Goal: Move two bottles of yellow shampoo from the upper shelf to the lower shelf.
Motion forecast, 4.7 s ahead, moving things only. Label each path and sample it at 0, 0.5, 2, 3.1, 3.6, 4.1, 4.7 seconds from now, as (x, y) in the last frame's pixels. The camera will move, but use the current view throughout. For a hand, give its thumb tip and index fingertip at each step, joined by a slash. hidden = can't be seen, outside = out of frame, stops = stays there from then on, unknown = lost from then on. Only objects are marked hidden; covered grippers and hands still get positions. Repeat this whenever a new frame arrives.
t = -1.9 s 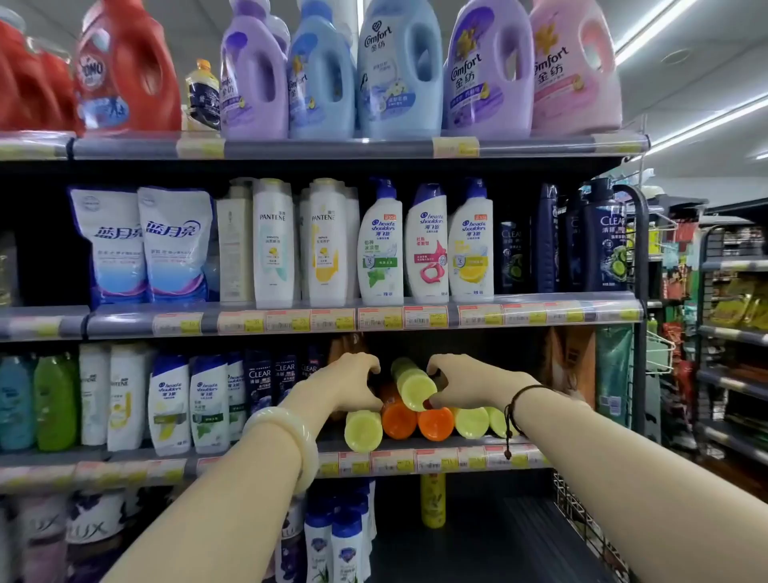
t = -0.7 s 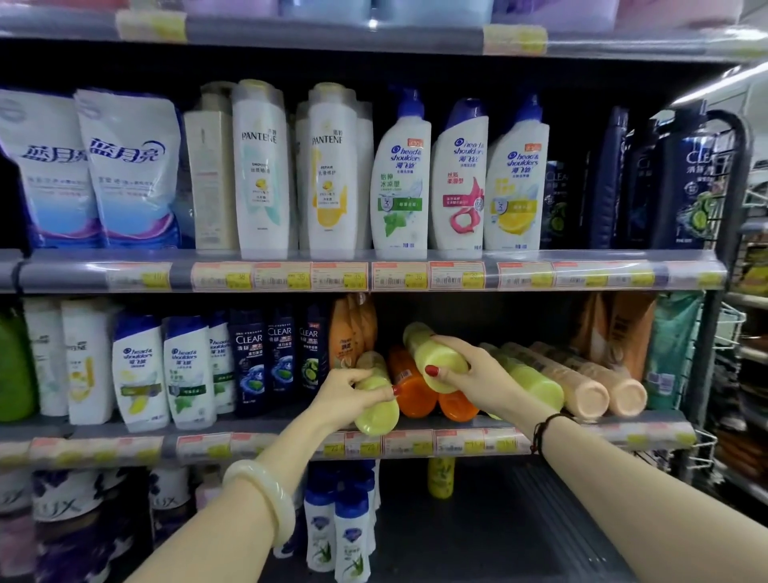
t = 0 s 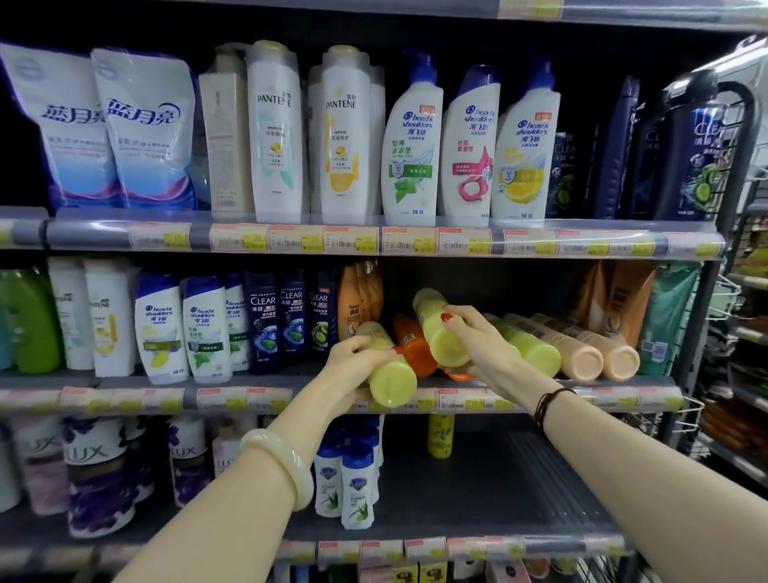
yellow shampoo bottle: (384, 364) (382, 370) (401, 435) (419, 461) (415, 451) (416, 453) (420, 459)
yellow shampoo bottle: (440, 327) (435, 330) (443, 420) (454, 459) (447, 451) (448, 453) (452, 458)
left hand: (404, 352)/(378, 340) (408, 374)/(382, 365) (410, 468)/(402, 414) (430, 491)/(412, 448) (424, 476)/(405, 437) (419, 474)/(401, 442) (434, 478)/(427, 457)
right hand: (444, 318)/(439, 308) (411, 377)/(434, 339) (445, 481)/(438, 421) (447, 508)/(450, 457) (442, 491)/(446, 451) (451, 479)/(453, 457) (483, 479)/(478, 464)

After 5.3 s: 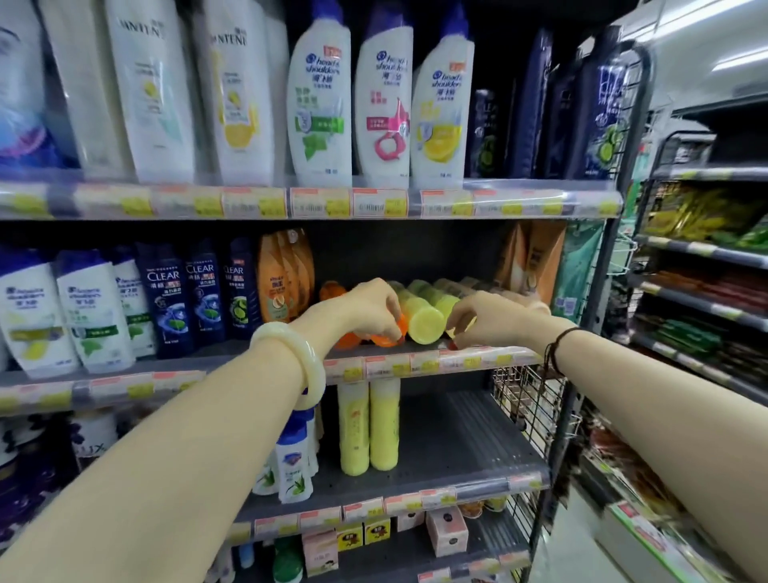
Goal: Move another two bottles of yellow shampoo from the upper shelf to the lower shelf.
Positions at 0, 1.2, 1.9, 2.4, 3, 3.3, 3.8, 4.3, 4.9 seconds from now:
yellow shampoo bottle: (416, 314) (423, 322) (419, 324) (418, 323) (418, 320) (416, 320) (424, 326) (423, 333) (425, 380)
yellow shampoo bottle: (442, 302) (456, 317) (452, 316) (451, 315) (455, 324) (455, 323) (458, 325) (461, 330) (461, 361)
left hand: (400, 338)/(402, 319) (445, 321)/(435, 306) (433, 302)/(423, 303) (433, 303)/(422, 300) (435, 326)/(430, 303) (432, 317)/(431, 300) (446, 326)/(440, 312) (449, 362)/(417, 332) (444, 396)/(421, 364)
right hand: (449, 344)/(445, 331) (458, 333)/(450, 305) (453, 310)/(449, 306) (453, 304)/(453, 314) (453, 315)/(461, 318) (456, 324)/(459, 326) (458, 341)/(451, 334) (462, 356)/(461, 340) (458, 393)/(459, 365)

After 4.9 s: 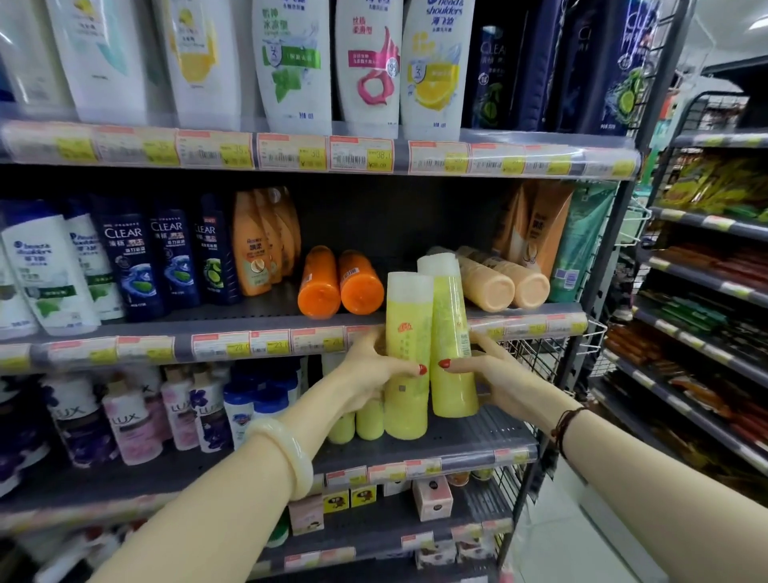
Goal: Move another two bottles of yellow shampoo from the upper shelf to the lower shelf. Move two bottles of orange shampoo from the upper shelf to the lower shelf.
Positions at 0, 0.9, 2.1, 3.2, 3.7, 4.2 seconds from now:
yellow shampoo bottle: (408, 355) (348, 407) (335, 407) (332, 413) stops
yellow shampoo bottle: (448, 335) (389, 403) (371, 402) (368, 408) stops
left hand: (426, 372)/(406, 337) (361, 438)/(339, 387) (344, 427)/(327, 399) (334, 397)/(325, 374) (317, 317)/(314, 290) (323, 300)/(322, 258)
right hand: (442, 369)/(446, 339) (380, 453)/(385, 403) (362, 442)/(376, 408) (387, 389)/(389, 370) (382, 321)/(380, 303) (363, 307)/(362, 263)

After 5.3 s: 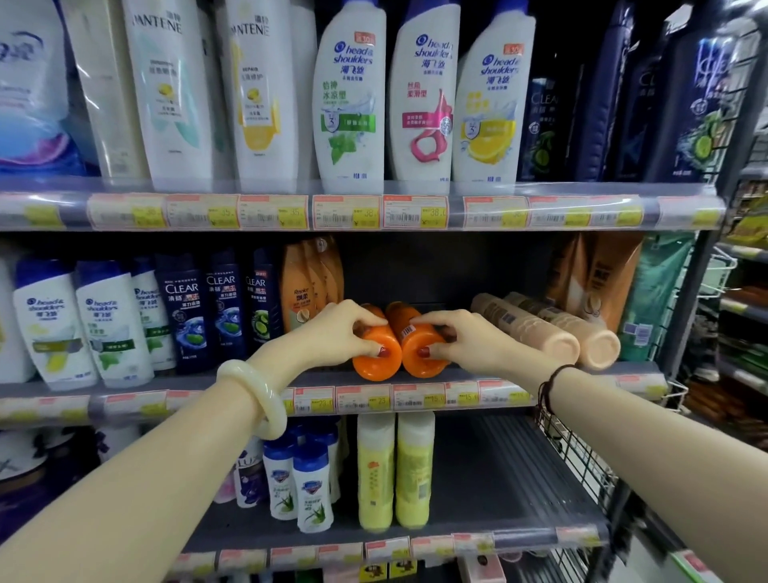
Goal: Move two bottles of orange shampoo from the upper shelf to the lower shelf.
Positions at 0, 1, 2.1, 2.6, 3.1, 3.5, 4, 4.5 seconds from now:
orange shampoo bottle: (374, 344) (387, 339) (392, 347) (399, 418) (446, 468) (466, 462) (467, 460) (460, 459)
orange shampoo bottle: (416, 341) (431, 337) (444, 346) (453, 415) (495, 473) (508, 464) (498, 462) (492, 458)
left hand: (384, 350)/(388, 317) (400, 362)/(370, 314) (405, 402)/(385, 353) (420, 470)/(408, 406) (459, 519)/(440, 450) (480, 505)/(452, 449) (474, 486)/(448, 450) (469, 478)/(447, 458)
right hand: (422, 351)/(408, 317) (426, 364)/(439, 331) (438, 388)/(445, 357) (453, 462)/(449, 401) (489, 527)/(486, 463) (503, 506)/(502, 456) (494, 499)/(492, 454) (487, 487)/(490, 448)

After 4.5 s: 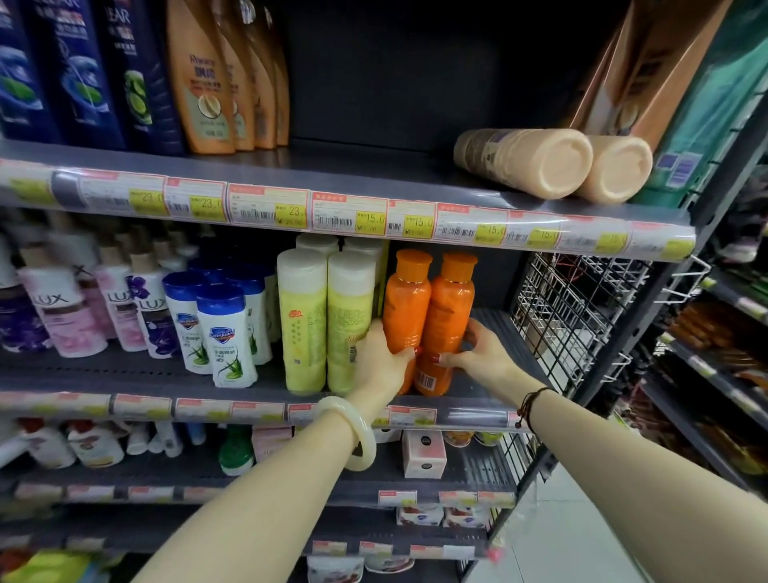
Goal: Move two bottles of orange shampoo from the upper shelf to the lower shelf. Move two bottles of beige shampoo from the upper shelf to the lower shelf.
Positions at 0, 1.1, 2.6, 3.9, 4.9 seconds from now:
beige shampoo bottle: (524, 160) (524, 160) (523, 167) (494, 180) (499, 154)
beige shampoo bottle: (606, 167) (606, 167) (595, 173) (554, 174) (563, 152)
left hand: (416, 346)/(396, 325) (401, 336)/(390, 344) (572, 144)/(562, 118) (554, 110)/(539, 122) (521, 145)/(479, 124)
right hand: (436, 359)/(449, 322) (435, 353)/(448, 338) (637, 156)/(655, 121) (579, 123)/(586, 129) (552, 179)/(555, 175)

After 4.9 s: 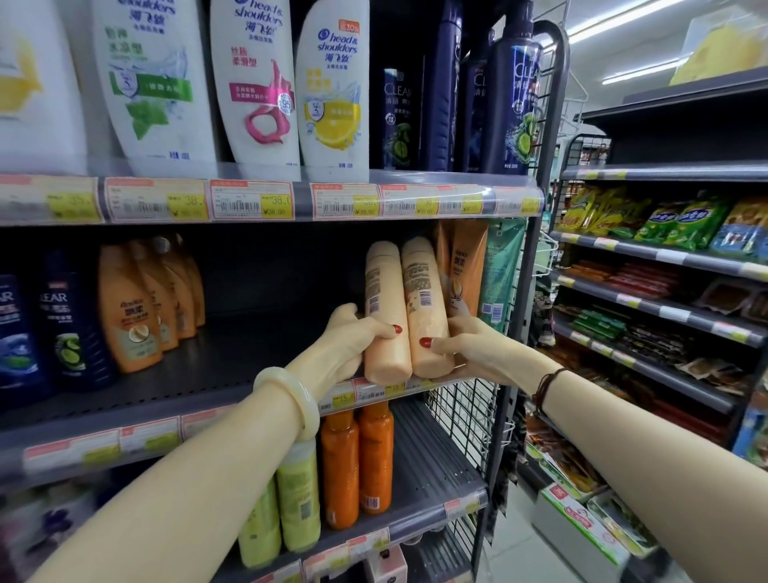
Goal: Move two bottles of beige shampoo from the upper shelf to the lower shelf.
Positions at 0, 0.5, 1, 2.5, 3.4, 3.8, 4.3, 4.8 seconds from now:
beige shampoo bottle: (385, 313) (393, 311) (395, 325) (442, 437) (424, 433) stops
beige shampoo bottle: (426, 308) (436, 303) (442, 313) (479, 419) (450, 422) stops
left hand: (400, 335)/(367, 308) (403, 332)/(392, 308) (403, 343)/(390, 316) (463, 466)/(432, 419) (438, 445)/(411, 416) (437, 443)/(409, 416) (431, 456)/(413, 432) (393, 469)/(382, 455)
right hand: (424, 351)/(425, 335) (434, 364)/(436, 321) (439, 366)/(438, 330) (483, 468)/(475, 421) (450, 457)/(445, 427) (450, 455)/(444, 423) (457, 462)/(454, 442) (411, 475)/(408, 452)

